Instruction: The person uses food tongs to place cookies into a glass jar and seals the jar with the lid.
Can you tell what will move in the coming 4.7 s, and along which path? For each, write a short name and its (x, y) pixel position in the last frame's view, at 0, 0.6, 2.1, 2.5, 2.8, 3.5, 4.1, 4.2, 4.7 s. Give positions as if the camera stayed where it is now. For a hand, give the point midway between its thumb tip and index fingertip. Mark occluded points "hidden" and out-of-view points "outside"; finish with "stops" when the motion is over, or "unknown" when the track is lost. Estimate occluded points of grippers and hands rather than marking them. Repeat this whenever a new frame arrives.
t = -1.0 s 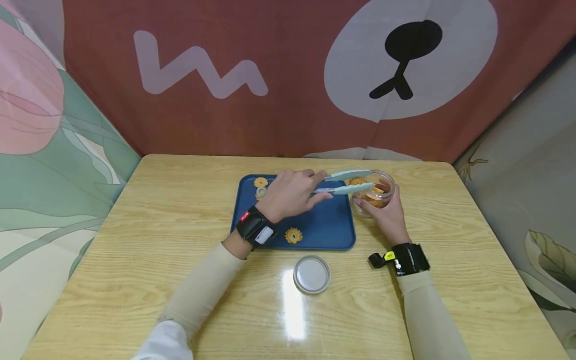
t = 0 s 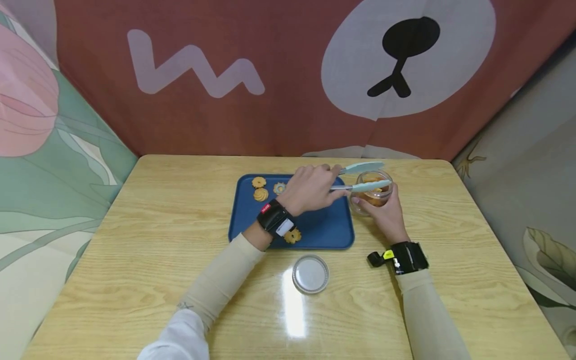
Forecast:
light blue food tongs: (345, 180) (338, 177) (266, 204) (262, 211) (262, 210) (259, 207) (272, 197) (278, 195) (296, 187)
golden butter cookie: (282, 205) (282, 205) (282, 205) (282, 205) (282, 205) (282, 202) (297, 191) (304, 189) (323, 181)
left hand: (349, 180) (342, 177) (268, 208) (265, 211) (265, 211) (261, 210) (276, 201) (281, 198) (301, 189)

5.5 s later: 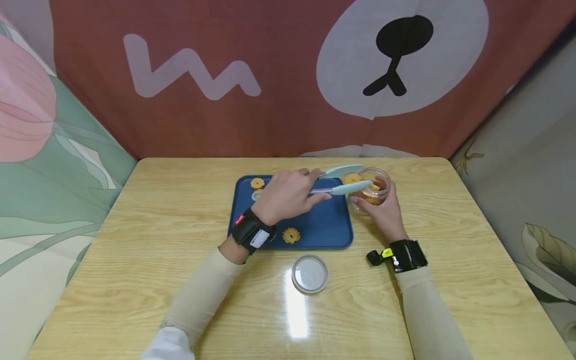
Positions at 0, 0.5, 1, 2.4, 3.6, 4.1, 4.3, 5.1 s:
light blue food tongs: (327, 184) (342, 180) (347, 177) (304, 179) (262, 231) (260, 232) (259, 232) (268, 226)
golden butter cookie: (351, 180) (366, 177) (370, 177) (371, 184) stops
ring-shaped golden butter cookie: (291, 235) (291, 235) (291, 235) (291, 235) (291, 235) (289, 235) (290, 233) (300, 226)
left hand: (329, 185) (344, 182) (348, 183) (307, 183) (266, 233) (266, 235) (266, 234) (274, 228)

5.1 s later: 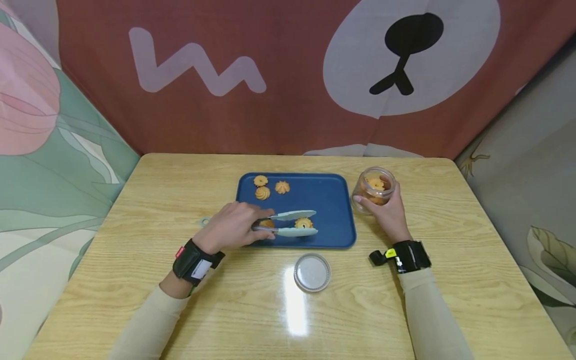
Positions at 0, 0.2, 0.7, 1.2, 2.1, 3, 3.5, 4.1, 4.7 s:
light blue food tongs: (272, 224) (280, 220) (307, 207) (334, 194) (348, 183) (329, 181) (300, 182) (262, 196) (243, 223)
ring-shaped golden butter cookie: (304, 225) (311, 220) (336, 203) (362, 187) (376, 178) (376, 185) stops
left hand: (277, 226) (285, 222) (309, 210) (336, 195) (352, 183) (334, 182) (304, 185) (265, 200) (247, 226)

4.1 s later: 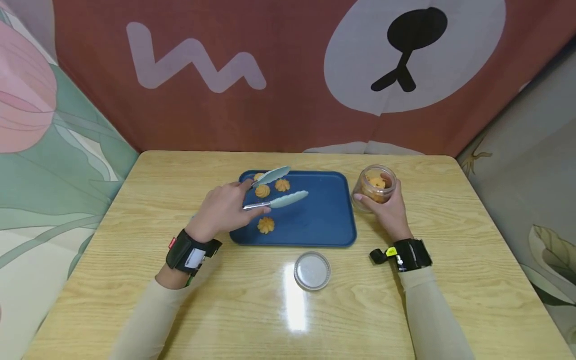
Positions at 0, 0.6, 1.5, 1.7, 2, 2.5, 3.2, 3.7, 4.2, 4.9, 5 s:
light blue food tongs: (262, 195) (243, 221) (238, 229) (239, 229) (240, 229) (242, 228) (264, 208) (290, 197) (318, 180) (344, 176) (348, 175)
golden butter cookie: (266, 225) (266, 225) (266, 225) (265, 223) (266, 220) (267, 216) (293, 199) (321, 190) (347, 176) (370, 173) (373, 172)
left hand: (265, 198) (248, 225) (242, 233) (243, 233) (244, 232) (247, 230) (269, 212) (294, 200) (322, 185) (349, 179) (352, 179)

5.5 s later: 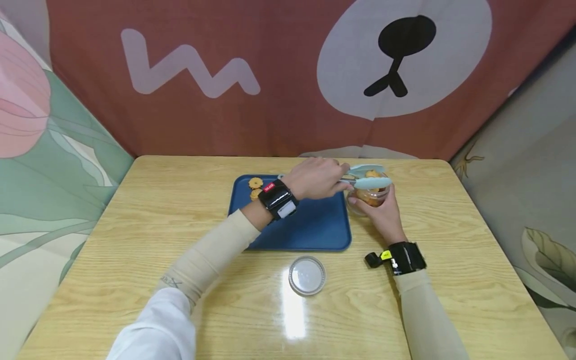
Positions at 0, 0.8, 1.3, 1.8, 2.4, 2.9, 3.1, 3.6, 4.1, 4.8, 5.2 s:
light blue food tongs: (349, 179) (349, 170) (317, 167) (268, 172) (257, 192) (256, 197) (255, 197) (254, 197) (263, 192) (283, 184) (298, 178)
star-shaped golden butter cookie: (276, 188) (276, 188) (276, 188) (276, 188) (276, 188) (276, 188) (276, 188) (274, 187) (284, 184) (308, 176) (325, 171)
left hand: (352, 182) (351, 175) (321, 169) (272, 175) (261, 193) (260, 199) (259, 198) (258, 200) (266, 196) (286, 189) (302, 183)

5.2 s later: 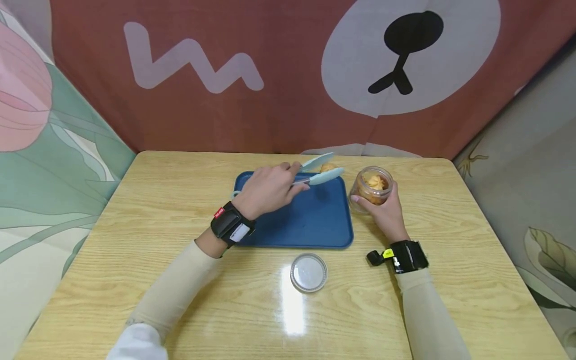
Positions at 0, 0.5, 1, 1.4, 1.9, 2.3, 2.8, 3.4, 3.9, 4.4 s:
light blue food tongs: (301, 176) (325, 175) (344, 177) (354, 180) (350, 179) (341, 184) (315, 182) (279, 181) (239, 185) (232, 194)
star-shaped golden butter cookie: (328, 169) (352, 169) (371, 174) (380, 177) (378, 181) stops
left hand: (306, 181) (328, 177) (348, 180) (358, 183) (355, 182) (346, 185) (322, 184) (284, 184) (245, 190) (236, 199)

